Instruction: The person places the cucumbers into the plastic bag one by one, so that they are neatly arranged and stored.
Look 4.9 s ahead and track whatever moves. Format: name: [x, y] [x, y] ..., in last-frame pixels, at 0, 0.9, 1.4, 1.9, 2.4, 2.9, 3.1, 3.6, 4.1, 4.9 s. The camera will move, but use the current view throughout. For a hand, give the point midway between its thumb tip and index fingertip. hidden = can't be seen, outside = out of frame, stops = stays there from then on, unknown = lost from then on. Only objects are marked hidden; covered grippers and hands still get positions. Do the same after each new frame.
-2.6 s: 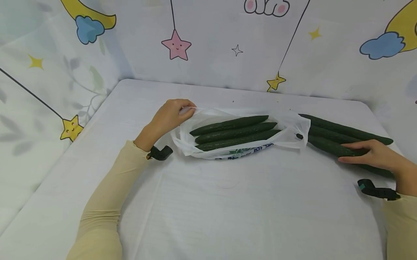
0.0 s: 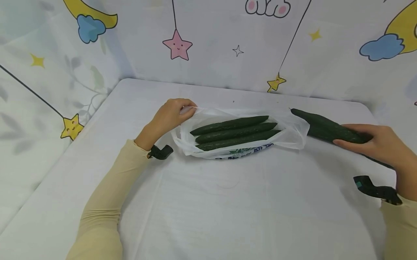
dark green cucumber: [343, 134] [323, 135] [305, 137] [288, 138] [274, 136] [259, 138] [254, 137] [244, 140] [235, 141] [233, 134]
right hand: [343, 136] [321, 140] [305, 143] [288, 144] [274, 142] [258, 142] [254, 141] [243, 143] [235, 144] [231, 135]

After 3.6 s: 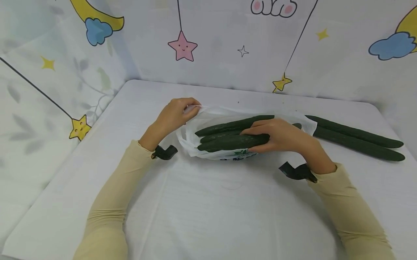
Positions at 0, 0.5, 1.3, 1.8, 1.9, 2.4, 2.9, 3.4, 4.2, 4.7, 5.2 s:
dark green cucumber: [249, 141] [240, 142] [238, 135] [237, 129] [237, 127] [237, 122] [235, 118] [235, 116] stops
right hand: [248, 144] [240, 145] [236, 136] [235, 130] [236, 129] [236, 124] [234, 121] [233, 118] [236, 117] stops

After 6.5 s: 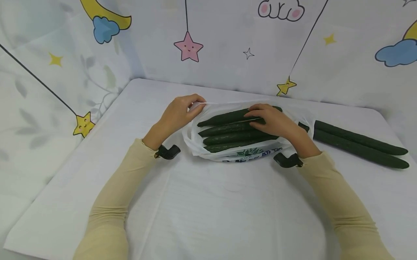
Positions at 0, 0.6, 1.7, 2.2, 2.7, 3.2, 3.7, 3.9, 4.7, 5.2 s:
right hand: [251, 122] [262, 123] [285, 122] [295, 121] [301, 119] [314, 117] [324, 121] [327, 122] [334, 130] [338, 134]

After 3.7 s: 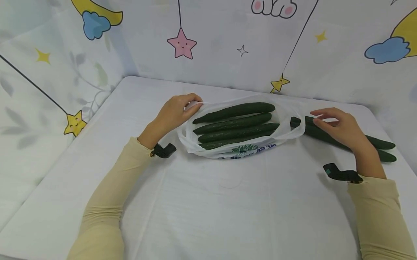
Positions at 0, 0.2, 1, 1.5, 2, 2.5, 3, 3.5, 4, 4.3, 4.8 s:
dark green cucumber: [344, 143] [344, 143] [344, 143] [344, 143] [344, 143] [348, 138] [349, 140] [355, 144] [360, 145] [363, 144] [365, 141]
right hand: [316, 117] [319, 119] [326, 126] [330, 130] [329, 137] [328, 139] [329, 139] [333, 138] [336, 140] [337, 140] [341, 137]

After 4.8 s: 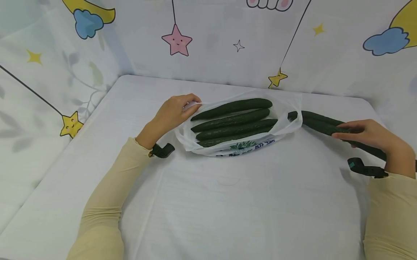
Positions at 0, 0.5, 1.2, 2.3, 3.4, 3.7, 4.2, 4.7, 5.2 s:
dark green cucumber: [360, 139] [360, 133] [362, 125] [360, 116] [341, 117] [337, 117] [323, 118] [305, 118] [284, 117]
right hand: [339, 131] [345, 125] [353, 120] [352, 111] [334, 113] [329, 113] [316, 117] [297, 118] [275, 118]

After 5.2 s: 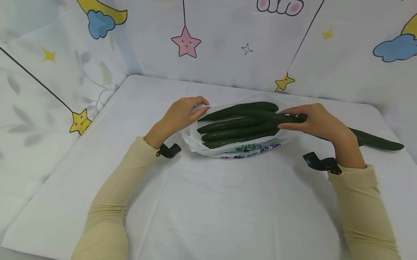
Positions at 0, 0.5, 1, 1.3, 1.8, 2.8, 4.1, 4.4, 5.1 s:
dark green cucumber: [292, 120] [275, 121] [256, 125] [251, 125] [244, 125] [243, 118] [242, 113] stops
right hand: [283, 121] [269, 124] [256, 125] [251, 125] [242, 124] [237, 119] [240, 115] [240, 115] [247, 116]

